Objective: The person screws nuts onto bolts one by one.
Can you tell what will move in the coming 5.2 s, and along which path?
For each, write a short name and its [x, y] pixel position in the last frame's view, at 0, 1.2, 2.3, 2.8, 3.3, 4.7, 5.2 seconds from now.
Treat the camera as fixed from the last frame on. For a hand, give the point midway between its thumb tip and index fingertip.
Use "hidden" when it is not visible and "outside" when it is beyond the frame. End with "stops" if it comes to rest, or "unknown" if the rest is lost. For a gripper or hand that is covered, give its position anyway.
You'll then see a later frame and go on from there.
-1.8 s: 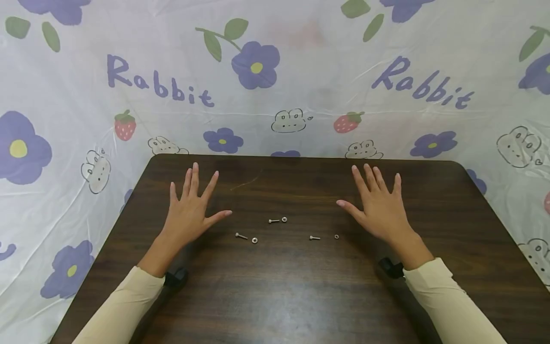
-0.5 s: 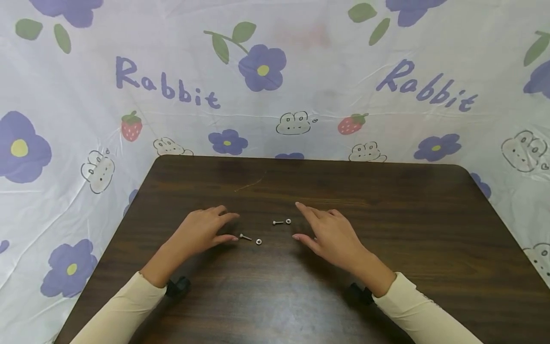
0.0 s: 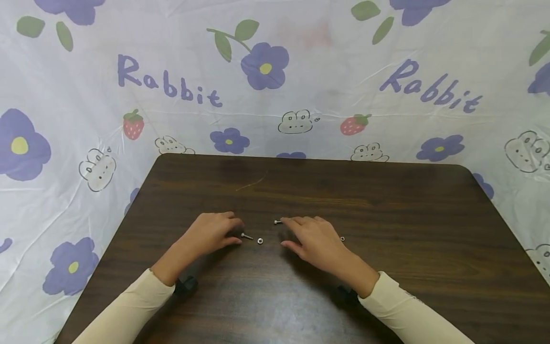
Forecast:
silver bolt: [247, 236] [246, 238] [241, 238] [243, 236] [242, 237] [262, 228] [279, 222]
silver hex nut: [260, 241] [260, 241] [260, 241] [260, 241] [260, 242] [304, 220] [315, 215]
left hand: [249, 230] [249, 233] [247, 231] [248, 230] [247, 230] [264, 222] [279, 217]
right hand: [285, 226] [269, 236] [265, 238] [265, 238] [265, 238] [304, 217] [315, 210]

